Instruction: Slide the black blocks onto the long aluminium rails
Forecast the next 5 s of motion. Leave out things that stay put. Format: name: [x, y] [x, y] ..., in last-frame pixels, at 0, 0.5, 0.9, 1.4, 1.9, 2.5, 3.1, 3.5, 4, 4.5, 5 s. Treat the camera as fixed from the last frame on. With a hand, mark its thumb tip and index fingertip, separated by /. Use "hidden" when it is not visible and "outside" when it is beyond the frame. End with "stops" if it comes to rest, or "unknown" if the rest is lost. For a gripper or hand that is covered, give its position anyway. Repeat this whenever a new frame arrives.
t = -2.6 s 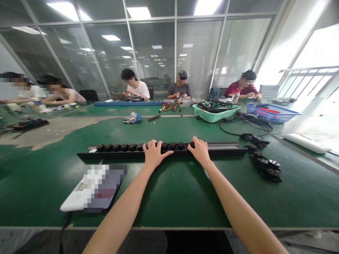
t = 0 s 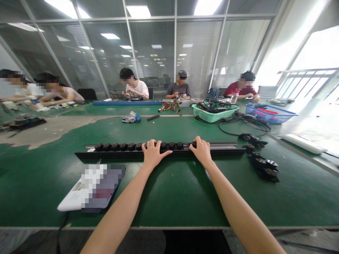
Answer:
right hand: [192, 144]/[194, 144] [192, 144]/[193, 144] [192, 144]/[193, 144] [192, 144]/[194, 143] [193, 145]/[196, 144] [194, 144]/[197, 144] [196, 144]/[198, 144] [197, 144]/[198, 144] [197, 144]/[199, 144] stops

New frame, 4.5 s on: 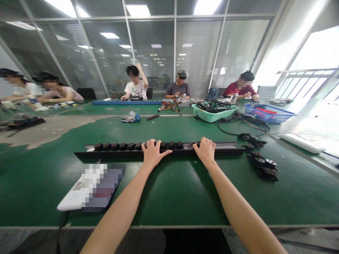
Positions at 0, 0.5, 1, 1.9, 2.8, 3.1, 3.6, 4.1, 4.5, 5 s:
black plastic socket block: [199, 145] [200, 145] [200, 144] [201, 144] [202, 145] [203, 144] [204, 144] stops
right hand: [198, 143]/[200, 143] [198, 143]/[202, 143] [199, 143]/[202, 143] [200, 143]/[204, 143] [201, 143]/[205, 143] [202, 143]/[205, 142] [202, 143]/[206, 142] [203, 143]/[207, 142] stops

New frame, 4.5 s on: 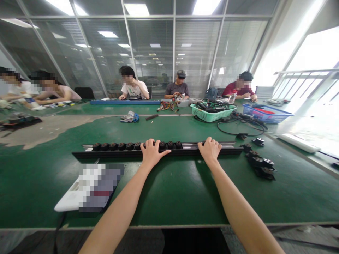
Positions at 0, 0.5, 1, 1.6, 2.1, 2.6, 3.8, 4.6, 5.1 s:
black plastic socket block: [204, 144] [205, 144] [206, 144] [207, 144] [208, 143] [209, 144] [211, 144] [212, 143] [214, 144]
right hand: [203, 142]/[207, 142] [204, 143]/[208, 142] [205, 143]/[209, 142] [206, 142]/[211, 141] [205, 144]/[210, 141] [206, 143]/[209, 143] [208, 142]/[211, 144] stops

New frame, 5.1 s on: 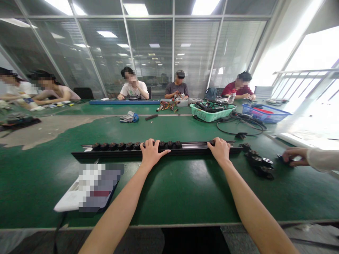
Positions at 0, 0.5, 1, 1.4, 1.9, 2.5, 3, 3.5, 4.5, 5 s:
black plastic socket block: [213, 143] [214, 143] [214, 143] [215, 143] [215, 144] [216, 143] [218, 143] [218, 143] stops
right hand: [210, 142]/[213, 143] [211, 143]/[214, 142] [211, 143]/[215, 143] [211, 143]/[216, 144] [212, 143]/[217, 144] [213, 143]/[218, 144] [215, 143]/[220, 143] [216, 143]/[221, 143] [217, 143]/[222, 143] [219, 143]/[223, 144]

